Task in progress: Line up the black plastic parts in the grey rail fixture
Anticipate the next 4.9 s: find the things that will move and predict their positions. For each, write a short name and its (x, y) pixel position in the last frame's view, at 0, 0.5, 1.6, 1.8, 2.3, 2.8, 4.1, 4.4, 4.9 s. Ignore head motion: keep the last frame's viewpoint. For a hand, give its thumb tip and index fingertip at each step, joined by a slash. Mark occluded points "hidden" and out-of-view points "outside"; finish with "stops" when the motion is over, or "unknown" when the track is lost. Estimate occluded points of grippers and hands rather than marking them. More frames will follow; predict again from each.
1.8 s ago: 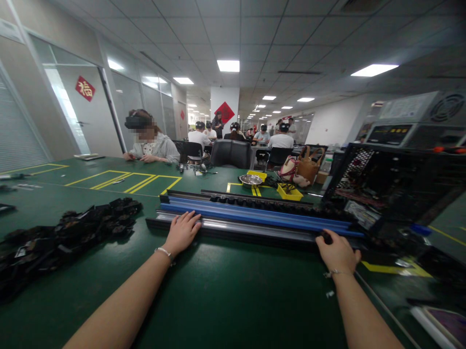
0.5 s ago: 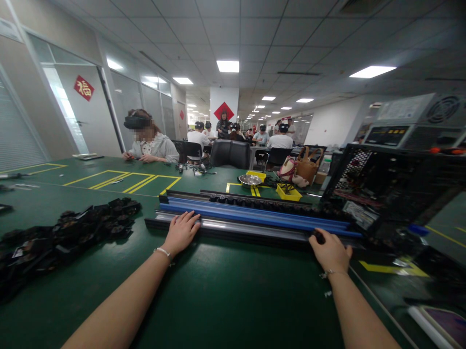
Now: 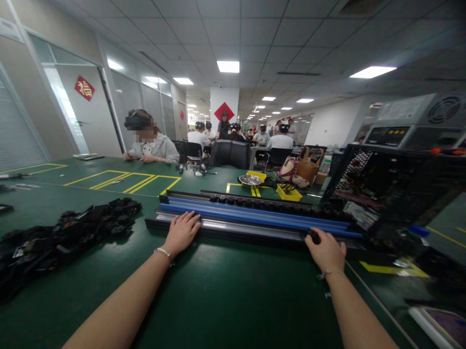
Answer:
small black plastic part: (315, 237) (315, 236) (305, 236) (304, 235) (299, 234) (298, 234) (288, 233) stops
right hand: (309, 236)/(310, 230) (309, 236)/(310, 230) (300, 234)/(301, 229) (299, 234)/(300, 229) (294, 234)/(295, 228) (293, 233)/(295, 228) (284, 232)/(285, 227) stops

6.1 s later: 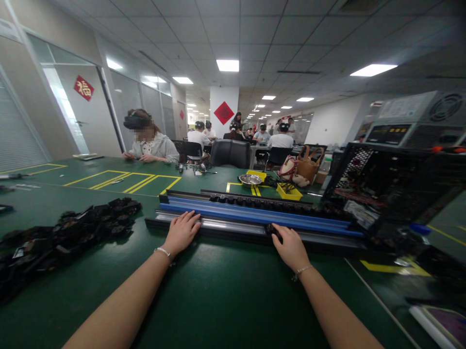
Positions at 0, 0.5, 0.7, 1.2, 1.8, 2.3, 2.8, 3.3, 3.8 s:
small black plastic part: (272, 230) (266, 229) (264, 229) (260, 228) (257, 228) (253, 227) (247, 227) (243, 226) (240, 226)
left hand: (198, 224)/(200, 216) (198, 224)/(199, 216) (199, 224)/(200, 216) (199, 224)/(200, 216) (198, 224)/(200, 216) (198, 224)/(200, 216) (200, 224)/(202, 216) (224, 234)/(221, 216) (246, 227)/(234, 216)
right hand: (275, 234)/(271, 225) (271, 236)/(267, 225) (269, 237)/(266, 225) (265, 239)/(262, 225) (264, 240)/(262, 228) (258, 245)/(257, 229) (254, 246)/(252, 229) (253, 245)/(248, 228) (254, 244)/(247, 229)

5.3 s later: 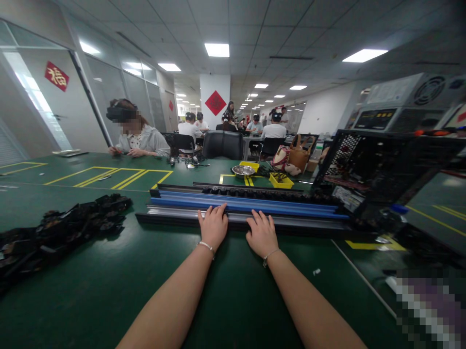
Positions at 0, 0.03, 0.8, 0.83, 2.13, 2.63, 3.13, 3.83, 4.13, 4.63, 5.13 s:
small black plastic part: (220, 213) (220, 213) (217, 213) (216, 213) (210, 212) (206, 212) (204, 212) (199, 211) (199, 211) (194, 210) (194, 210)
left hand: (224, 215)/(226, 205) (224, 215)/(226, 205) (219, 215)/(221, 206) (219, 215)/(220, 206) (210, 213)/(210, 204) (207, 213)/(206, 203) (205, 213)/(205, 203) (200, 212)/(199, 202) (199, 212)/(199, 202) (194, 211)/(193, 202) (197, 211)/(193, 203)

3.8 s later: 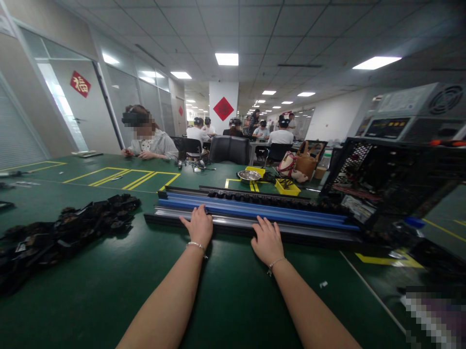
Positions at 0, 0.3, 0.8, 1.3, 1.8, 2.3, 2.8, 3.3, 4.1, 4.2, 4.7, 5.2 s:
small black plastic part: (205, 214) (204, 214) (200, 213) (200, 213) (196, 213) (191, 212) (187, 212) (185, 212) (177, 210) (177, 211) (171, 210) (169, 210)
left hand: (205, 215)/(205, 206) (205, 216)/(205, 205) (200, 215)/(199, 206) (203, 214)/(199, 206) (198, 214)/(195, 205) (193, 213)/(191, 205) (190, 213)/(186, 205) (189, 213)/(183, 206) (180, 213)/(175, 206) (180, 213)/(175, 206) (175, 211)/(171, 205) (175, 211)/(167, 206)

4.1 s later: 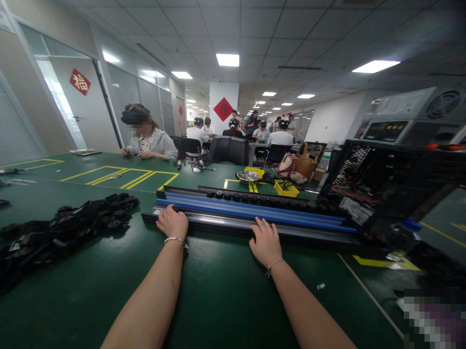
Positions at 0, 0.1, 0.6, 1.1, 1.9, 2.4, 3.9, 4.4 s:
small black plastic part: (175, 210) (175, 211) (169, 210) (167, 210) (162, 211) (157, 210) (143, 208) (138, 208)
left hand: (178, 213)/(173, 206) (178, 213)/(173, 206) (173, 211)/(169, 205) (173, 211)/(165, 206) (168, 211)/(161, 208) (163, 209)/(153, 209) (150, 208)/(141, 207) (146, 207)/(136, 207)

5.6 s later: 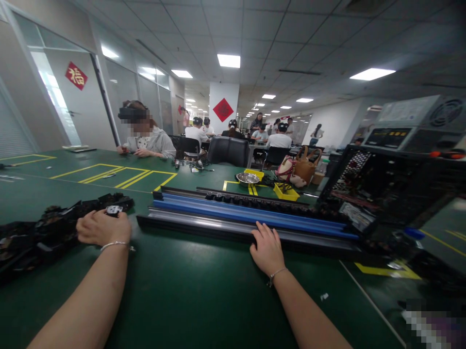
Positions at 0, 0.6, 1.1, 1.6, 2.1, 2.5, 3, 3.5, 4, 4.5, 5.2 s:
small black plastic part: (114, 210) (120, 220) (126, 228) stops
left hand: (125, 212)/(109, 210) (122, 209)/(102, 201) (202, 225)/(205, 216) stops
right hand: (255, 243)/(250, 234) (255, 243)/(251, 234) (264, 238)/(265, 226) (337, 242)/(362, 240) (339, 241)/(355, 237) (342, 242)/(353, 239) (346, 243)/(354, 240) (345, 243)/(357, 237) (344, 244)/(349, 238) (345, 243)/(347, 237) (344, 243)/(344, 236)

